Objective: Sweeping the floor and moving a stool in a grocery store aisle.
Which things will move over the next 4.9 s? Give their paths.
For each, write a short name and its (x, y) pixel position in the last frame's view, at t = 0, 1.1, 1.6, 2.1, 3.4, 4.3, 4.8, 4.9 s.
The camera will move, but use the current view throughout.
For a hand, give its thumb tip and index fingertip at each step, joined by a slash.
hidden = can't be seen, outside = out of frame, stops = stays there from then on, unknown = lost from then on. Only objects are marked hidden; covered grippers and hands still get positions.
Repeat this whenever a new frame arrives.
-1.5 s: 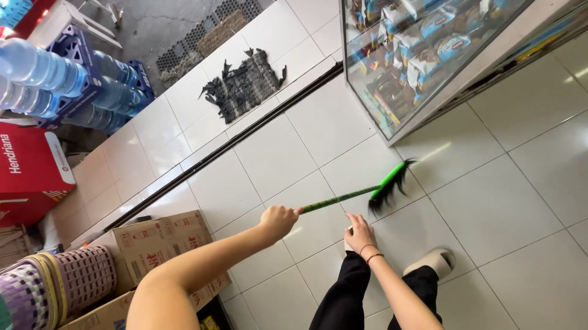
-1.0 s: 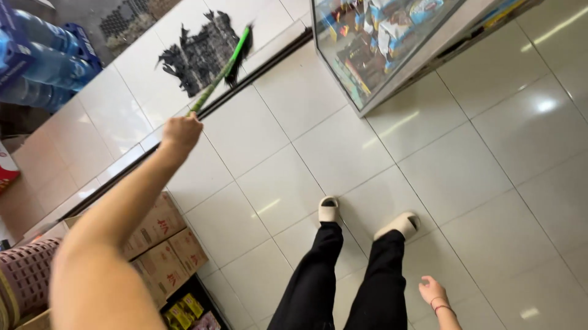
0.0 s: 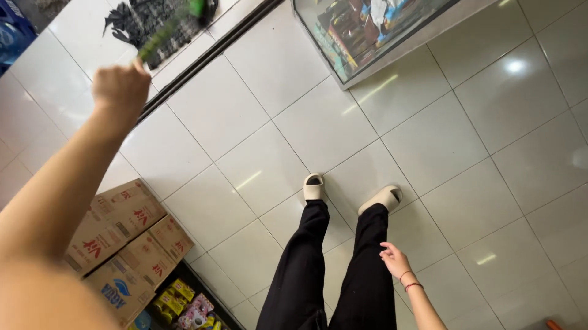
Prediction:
green broom with black bristles: (165, 35) (242, 102) (192, 94) (334, 215) (314, 171) (310, 148) (196, 89) (213, 103)
left hand: (139, 79)/(133, 76) (196, 149)/(198, 138) (185, 153)/(182, 151) (276, 243)/(279, 238) (253, 210)/(258, 198) (238, 196)/(242, 180) (195, 137)/(186, 140) (213, 146)/(205, 150)
right hand: (381, 252)/(378, 243) (361, 239)/(357, 231) (365, 238)/(363, 229) (341, 231)/(339, 223) (360, 251)/(359, 243) (380, 261)/(378, 252) (385, 268)/(385, 259) (396, 267)/(395, 258)

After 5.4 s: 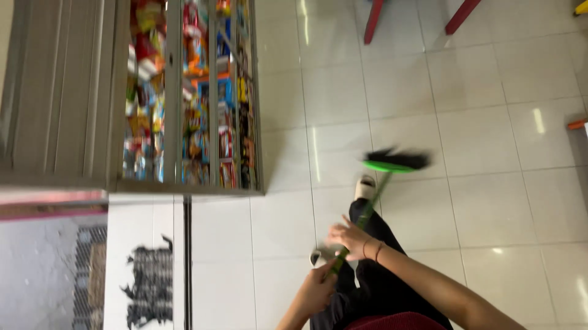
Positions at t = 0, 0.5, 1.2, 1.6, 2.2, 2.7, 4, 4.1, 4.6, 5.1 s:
green broom with black bristles: (367, 213) (453, 116) (512, 75) outside outside outside outside outside outside outside
left hand: (330, 275)/(332, 260) (393, 104)/(400, 106) outside outside outside outside outside outside outside outside
right hand: (338, 247)/(335, 237) (419, 125)/(426, 130) (506, 55)/(507, 64) outside outside outside outside outside outside outside

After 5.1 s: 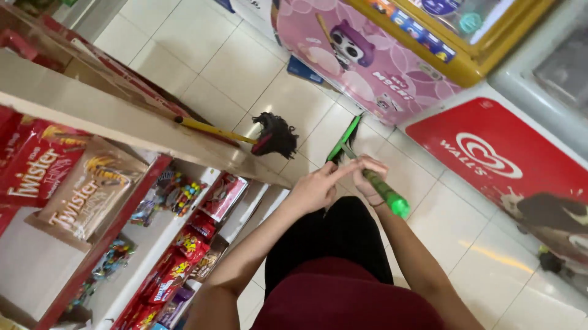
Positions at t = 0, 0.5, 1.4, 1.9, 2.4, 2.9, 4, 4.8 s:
green broom with black bristles: (360, 165) (334, 22) outside (93, 3) (145, 22) (193, 52) (181, 71) (201, 77)
string mop with yellow handle: (241, 138) (240, 109) (229, 108) (254, 53) (261, 64) (313, 125) (246, 77) (227, 46)
left hand: (331, 190)/(350, 165) (246, 109)/(242, 106) (275, 118)/(278, 120) (276, 14)/(281, 12) (239, 35)/(237, 30) (292, 104)/(296, 107) (213, 26)/(228, 34) outside
right hand: (353, 164)/(359, 168) (340, 5)/(351, 23) outside (85, 1)/outside (137, 21)/(135, 12) (185, 45)/(178, 41) (168, 67)/(159, 64) (186, 79)/(174, 73)

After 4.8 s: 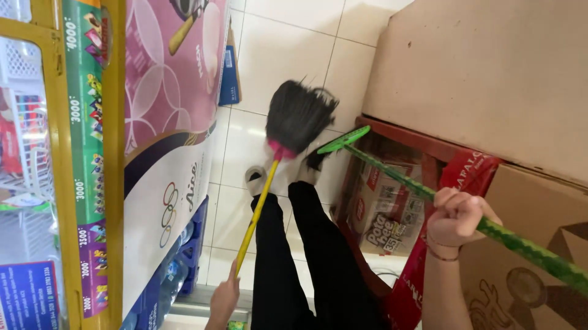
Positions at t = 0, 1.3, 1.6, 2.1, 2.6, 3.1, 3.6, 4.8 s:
green broom with black bristles: (409, 183) (418, 114) (414, 107) (417, 126) (415, 128) (371, 107) stops
string mop with yellow handle: (266, 188) (266, 184) (262, 213) (262, 213) (262, 215) (268, 183) (244, 236) (250, 273)
left hand: (243, 276)/(236, 256) (248, 275)/(241, 260) (239, 307)/(234, 289) (236, 311)/(232, 294) (239, 309)/(235, 294) (245, 269)/(241, 257) (220, 316)/(218, 302) outside
right hand: (473, 196)/(463, 220) (469, 117)/(477, 120) (449, 105)/(442, 104) (447, 122)/(433, 117) (420, 123)/(401, 138) (338, 191)/(335, 192) (259, 265)/(256, 253) outside

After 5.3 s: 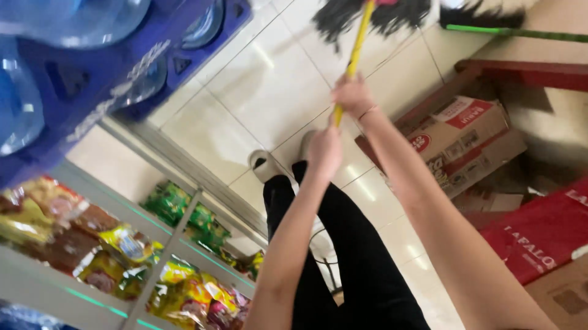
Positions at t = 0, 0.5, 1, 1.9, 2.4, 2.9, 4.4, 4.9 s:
string mop with yellow handle: (358, 44) (244, 168) (278, 153) (277, 258) (293, 207) (326, 191) (341, 250) (351, 246)
left hand: (335, 134)/(330, 116) (258, 288)/(244, 269) (277, 251)/(268, 234) outside (325, 283)/(313, 270) (325, 255)/(320, 236) (383, 307)/(369, 297) (389, 299)/(380, 290)
right hand: (337, 104)/(336, 101) (256, 251)/(255, 247) (273, 226)/(277, 220) (298, 315)/(301, 310) (313, 254)/(317, 251) (324, 221)/(328, 221) (371, 297)/(367, 295) (377, 287)/(375, 284)

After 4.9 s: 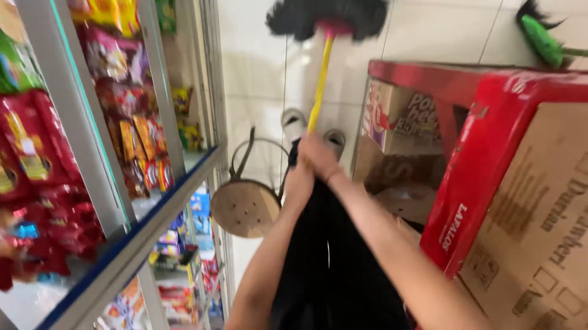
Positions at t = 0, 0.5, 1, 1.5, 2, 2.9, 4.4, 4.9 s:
string mop with yellow handle: (322, 78) (338, 99) (327, 150) (306, 131) (304, 133) (321, 125) (356, 31) (355, 31)
round wooden stool with metal legs: (246, 202) (246, 202) (251, 209) (258, 210) (268, 200) (265, 170) outside outside
left hand: (311, 167)/(305, 159) (260, 199)/(256, 186) (249, 185)/(250, 175) (231, 220)/(223, 227) (238, 218)/(242, 216) (245, 205)/(244, 191) outside outside
right hand: (305, 153)/(305, 150) (333, 178)/(335, 173) (351, 196)/(353, 198) (338, 155)/(346, 162) (336, 160)/(344, 170) (354, 150)/(357, 162) (373, 57)/(366, 73) (365, 50)/(361, 62)

